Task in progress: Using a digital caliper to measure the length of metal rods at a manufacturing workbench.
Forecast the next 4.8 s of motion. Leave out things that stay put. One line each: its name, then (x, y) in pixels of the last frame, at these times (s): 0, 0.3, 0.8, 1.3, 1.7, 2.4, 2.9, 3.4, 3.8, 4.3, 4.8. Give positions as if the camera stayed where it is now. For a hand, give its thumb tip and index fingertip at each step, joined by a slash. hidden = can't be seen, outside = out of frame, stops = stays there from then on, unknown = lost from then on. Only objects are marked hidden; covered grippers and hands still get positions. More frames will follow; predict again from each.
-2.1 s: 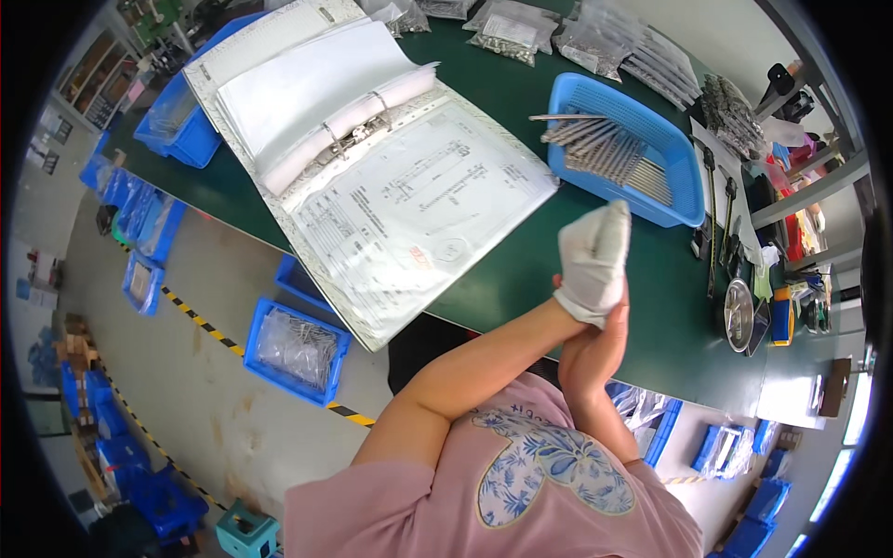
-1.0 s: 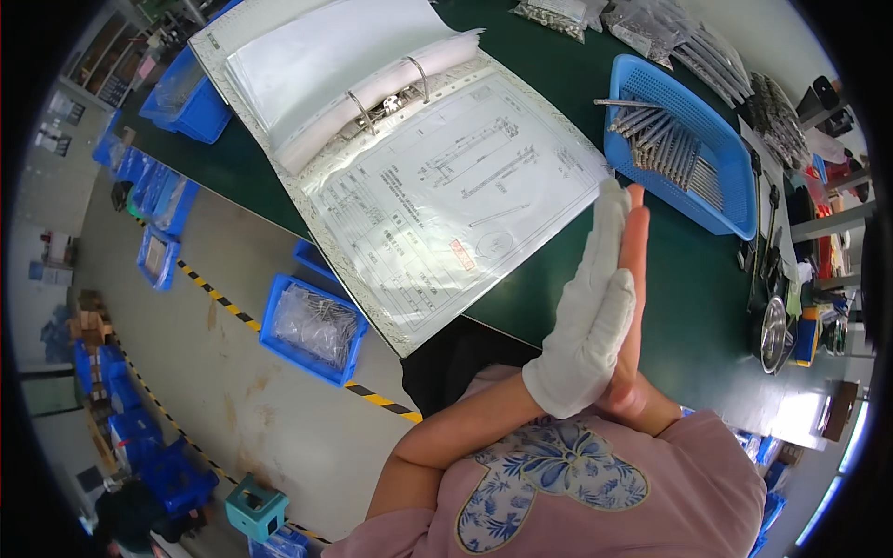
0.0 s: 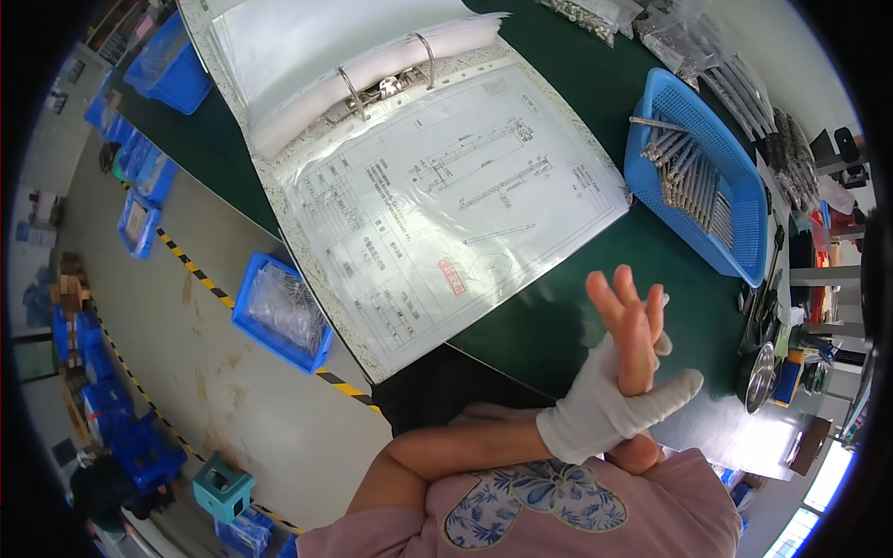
steel rod: (660, 124) (660, 124) (660, 124) (660, 124) (660, 124) (660, 124) (660, 124) (660, 124) (660, 124) (660, 124) (621, 119)
left hand: (674, 386)/(654, 287) (629, 420)/(636, 323) (632, 368)/(597, 364) (607, 335)/(600, 326) (601, 331)/(594, 336) (570, 330)/(553, 353) (365, 349)/(363, 332) (281, 322)/(298, 307) (244, 348)/(239, 333) (550, 101)/(561, 81) (635, 114)/(631, 114)
right hand: (580, 311)/(585, 278) (634, 482)/(624, 388) (750, 426)/(713, 258) (590, 490)/(666, 297) (547, 409)/(540, 376) (606, 345)/(602, 339) (610, 252)/(607, 230) (596, 295)/(604, 290) (586, 302)/(618, 316) (607, 333)/(608, 320) (734, 297)/(737, 291)

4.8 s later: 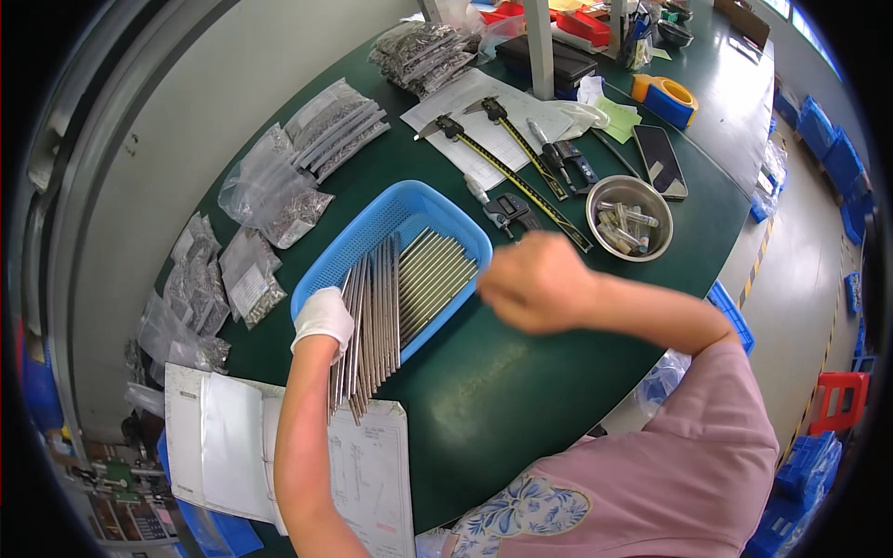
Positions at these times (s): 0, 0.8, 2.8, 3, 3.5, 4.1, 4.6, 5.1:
long digital caliper: (511, 176) (478, 130) (429, 459) (449, 445) (458, 482) (416, 439) (408, 468) (418, 459)
steel rod: (339, 314) (294, 489) (453, 525) (459, 525) (437, 532) (418, 537) (413, 548) (415, 545)
left hand: (333, 308)/(336, 302) (261, 474)/(254, 461) (428, 523)/(462, 508) (442, 519)/(473, 502) outside outside outside outside/(377, 557)
right hand: (493, 294)/(490, 283) (444, 145)/(443, 124) (454, 466)/(381, 470) (465, 465)/(409, 470) (531, 416)/(501, 370) (516, 400)/(516, 366) (490, 438)/(450, 410) (503, 423)/(464, 401)

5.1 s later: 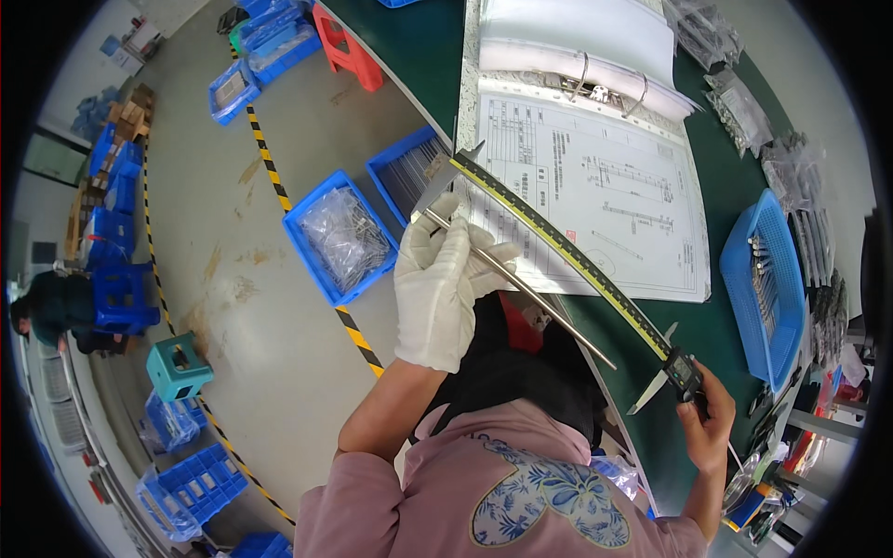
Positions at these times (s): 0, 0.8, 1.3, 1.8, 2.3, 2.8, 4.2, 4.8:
long digital caliper: (593, 276) (580, 301) (580, 301) (583, 304) (588, 308) (600, 272) (620, 266) (620, 264)
steel rod: (525, 289) (490, 309) (475, 312) (464, 312) (471, 311) (560, 278) (579, 259) (580, 258)
left hand: (455, 223)/(455, 202) (413, 223)/(414, 191) (401, 219)/(409, 189) (390, 215)/(400, 185) (408, 224)/(422, 201) (514, 270)/(490, 228) (580, 295)/(608, 266) (581, 293)/(607, 264)
right hand: (677, 405)/(694, 362) (656, 403)/(680, 384) (648, 401)/(674, 387) (644, 399)/(672, 391) (640, 398)/(669, 394) (653, 383)/(679, 385) (648, 364)/(676, 376) (647, 364)/(674, 370)

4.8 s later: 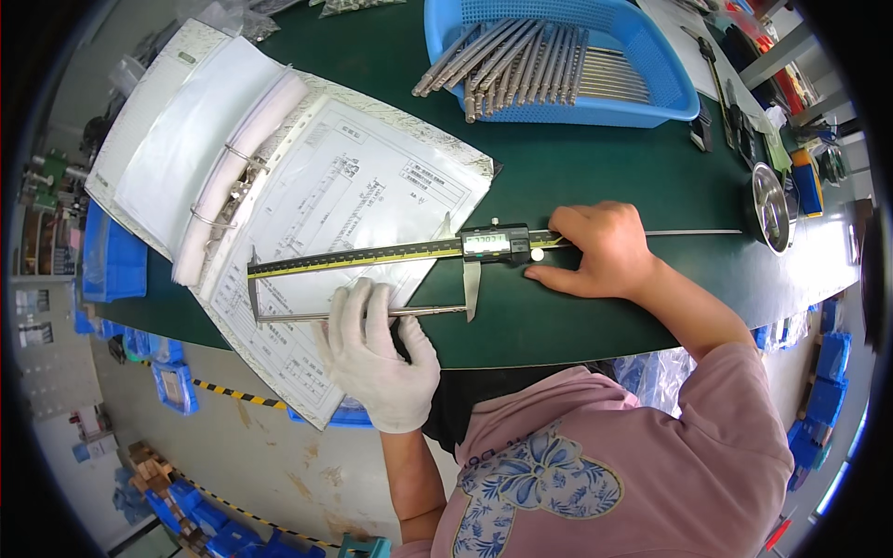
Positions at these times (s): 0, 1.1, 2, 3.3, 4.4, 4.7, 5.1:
long digital caliper: (407, 251) (404, 253) (406, 250) (445, 268) (406, 216) (394, 208) (401, 237)
steel rod: hidden hidden hidden hidden (345, 331) (336, 300) (366, 303)
left hand: (402, 321)/(381, 288) (410, 320)/(389, 290) (413, 323)/(416, 306) (568, 68)/(555, 63) (318, 346)/(336, 328) (346, 307)/(337, 291) (389, 308)/(389, 296)
right hand: (537, 272)/(570, 239) (542, 266)/(571, 239) (542, 263)/(571, 242) (511, 290)/(539, 259) (557, 246)/(567, 216) (551, 237)/(560, 209) (552, 245)/(556, 219)

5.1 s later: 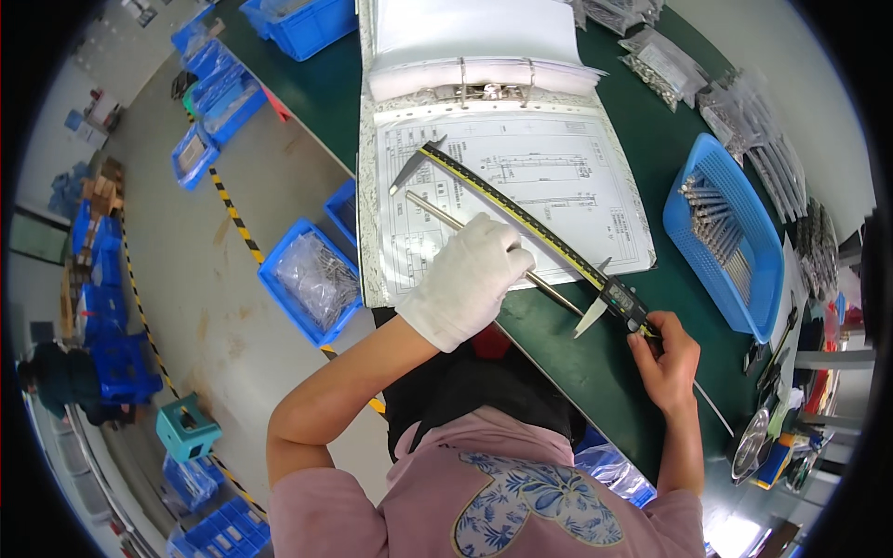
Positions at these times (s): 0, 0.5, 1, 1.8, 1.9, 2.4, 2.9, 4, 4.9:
steel rod: (500, 254) (502, 256) (502, 254) (492, 257) (496, 259) (493, 264) (486, 268) stops
left hand: (511, 273)/(521, 266) (513, 272)/(515, 271) (515, 270)/(513, 270) (509, 274)/(507, 272) (508, 272)/(507, 271) (492, 273)/(495, 268) (490, 275)/(493, 262) (387, 226)/(371, 201) (414, 236)/(420, 217)

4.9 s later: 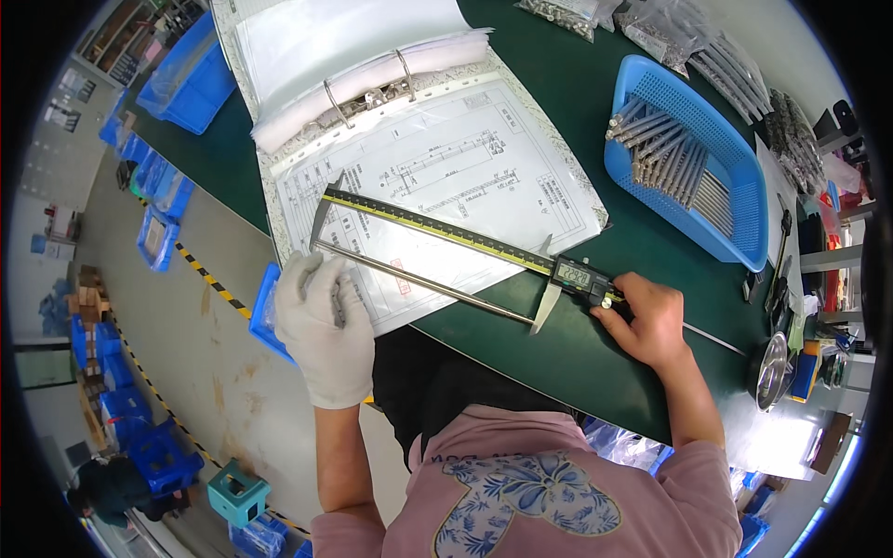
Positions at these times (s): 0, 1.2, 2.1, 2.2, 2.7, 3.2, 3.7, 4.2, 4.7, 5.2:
long digital caliper: (481, 244) (508, 231) (508, 232) (508, 232) (507, 233) (506, 238) (502, 244) (489, 243) (482, 243) (478, 243)
steel rod: (426, 283) (433, 292) (433, 291) (433, 291) (432, 290) (436, 293) (426, 301) (423, 303) (427, 306) hidden
left hand: (338, 281)/(335, 263) (454, 315)/(453, 308) (457, 313)/(453, 306) (457, 314)/(453, 306) (456, 313)/(452, 305) (457, 317)/(456, 306) (437, 313)/(440, 301) stops
right hand: (595, 310)/(618, 295) (627, 323)/(640, 300) (623, 320)/(636, 297) (622, 319)/(635, 297) (620, 319)/(632, 298) (621, 324)/(632, 301) (602, 320)/(627, 297) (599, 315)/(623, 299) (599, 309)/(625, 301) (590, 311)/(627, 304)

